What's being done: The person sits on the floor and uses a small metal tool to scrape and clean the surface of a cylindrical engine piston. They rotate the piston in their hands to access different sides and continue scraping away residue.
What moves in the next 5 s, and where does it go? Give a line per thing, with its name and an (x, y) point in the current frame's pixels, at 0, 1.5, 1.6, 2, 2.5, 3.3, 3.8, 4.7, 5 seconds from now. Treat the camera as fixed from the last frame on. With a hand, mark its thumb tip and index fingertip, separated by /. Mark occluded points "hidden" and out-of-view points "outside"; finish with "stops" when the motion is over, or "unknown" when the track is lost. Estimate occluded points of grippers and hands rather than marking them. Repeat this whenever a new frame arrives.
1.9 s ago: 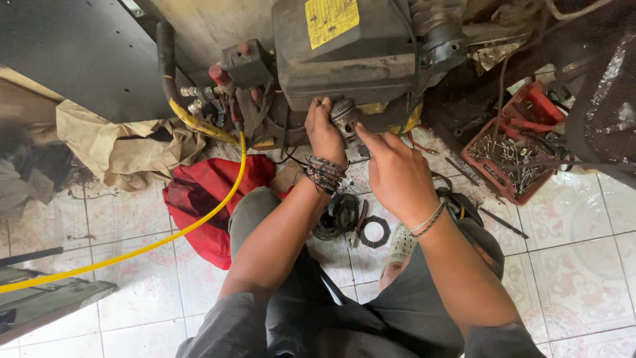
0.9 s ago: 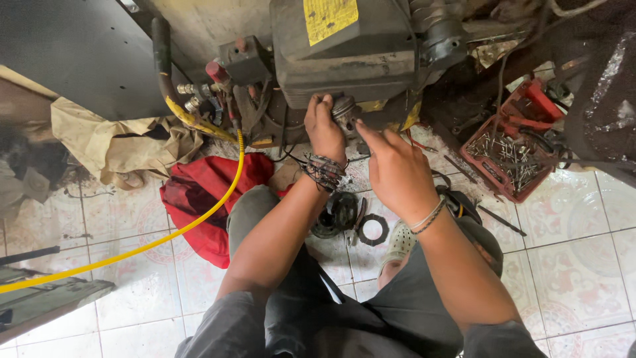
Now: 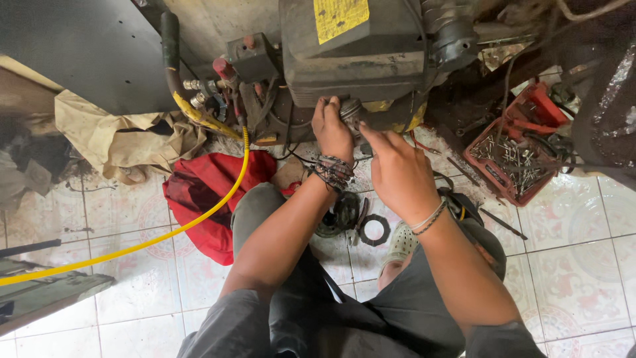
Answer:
thin metal hacksaw blade: (429, 195) hidden hidden hidden hidden hidden (434, 184) (440, 177) (437, 184)
left hand: (332, 99)/(321, 96) (336, 90)/(338, 84) (333, 92)/(333, 84) (332, 95)/(331, 88) (332, 96)/(327, 88) (340, 95)/(336, 90) (326, 92)/(322, 87) (325, 84)/(329, 82) (328, 83)/(330, 77)
right hand: (381, 156)/(360, 129) (384, 146)/(364, 118) (385, 145)/(364, 118) (389, 152)/(367, 121) (393, 154)/(371, 122) (387, 152)/(368, 122) (377, 156)/(350, 133) (382, 147)/(355, 128) (383, 150)/(358, 130)

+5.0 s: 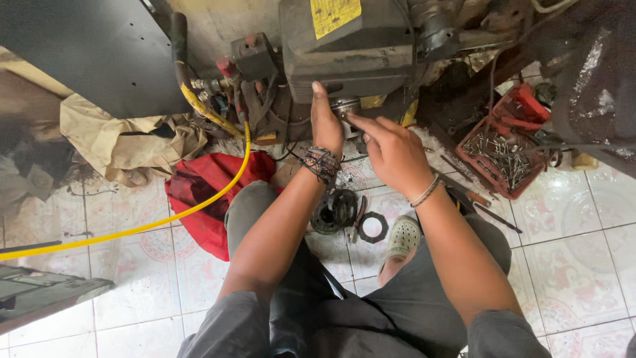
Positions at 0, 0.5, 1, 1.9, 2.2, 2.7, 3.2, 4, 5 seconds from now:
thin metal hacksaw blade: (422, 165) (456, 163) hidden hidden hidden (387, 143) (411, 161) (414, 167) (410, 167)
left hand: (318, 80)/(320, 77) (334, 72)/(335, 69) (329, 87)/(340, 84) (323, 91)/(321, 87) (327, 90)/(332, 82) (314, 94)/(332, 81) (316, 87)/(317, 83) (317, 89)/(308, 89) (318, 88)/(304, 90)
right hand: (371, 137)/(348, 120) (398, 124)/(383, 100) (372, 131)/(369, 112) (367, 123)/(355, 106) (370, 127)/(357, 110) (372, 125)/(362, 104) (363, 131)/(347, 115) (366, 132)/(350, 112) (360, 132)/(345, 112)

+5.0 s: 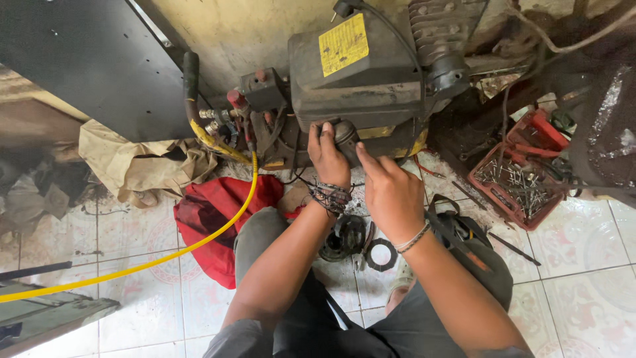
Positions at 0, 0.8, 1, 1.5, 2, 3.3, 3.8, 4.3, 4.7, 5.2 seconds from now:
metal engine piston: (347, 140) (340, 140) (345, 142) (345, 143) (335, 141) (354, 161) (362, 165) (367, 154) (383, 150) (374, 156)
thin metal hacksaw blade: (423, 207) (435, 207) (432, 207) hidden hidden (433, 173) (444, 163) (431, 170) (422, 176) (436, 168)
left hand: (330, 119)/(316, 117) (323, 119)/(332, 116) (328, 116)/(346, 115) (330, 120)/(346, 116) (311, 111)/(339, 110) (332, 122)/(363, 131) (339, 128)/(372, 130) (340, 125)/(350, 113) (360, 142)/(361, 113) (384, 165)/(370, 133)
right hand: (372, 167)/(357, 146) (387, 169)/(372, 148) (383, 166)/(369, 146) (383, 165)/(368, 147) (384, 165)/(370, 146) (395, 158)/(385, 139) (404, 157)/(396, 143) (363, 173)/(384, 138) (395, 155)/(408, 126) (404, 161)/(413, 144)

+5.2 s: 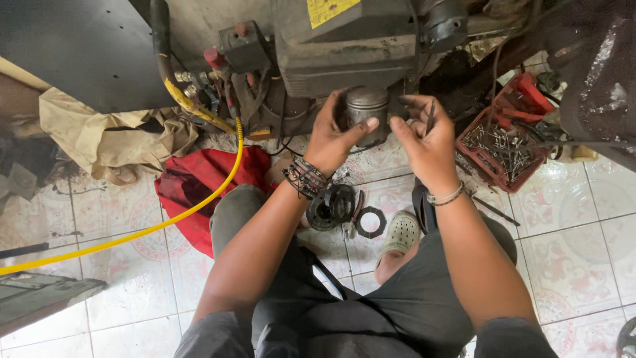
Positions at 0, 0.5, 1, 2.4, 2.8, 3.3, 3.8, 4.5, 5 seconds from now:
metal engine piston: (367, 114) (374, 111) (381, 115) (386, 124) (386, 126) (383, 127) (384, 125) (384, 128) (389, 128)
thin metal hacksaw blade: (429, 126) (426, 120) (466, 136) (429, 120) stops
left hand: (378, 123)/(362, 90) (387, 133)/(371, 89) (386, 130)/(385, 89) (388, 127)/(395, 100) (391, 134)/(396, 104) (391, 137)/(393, 102) (392, 131)/(393, 100) (393, 137)/(393, 104) (397, 137)/(400, 104)
right hand: (397, 119)/(407, 102) (407, 105)/(398, 102) (402, 110)/(400, 99) (402, 114)/(394, 109) (402, 115)/(395, 112) (402, 114)/(396, 108) (403, 117)/(398, 109) (400, 122)/(397, 117) (404, 117)/(403, 115)

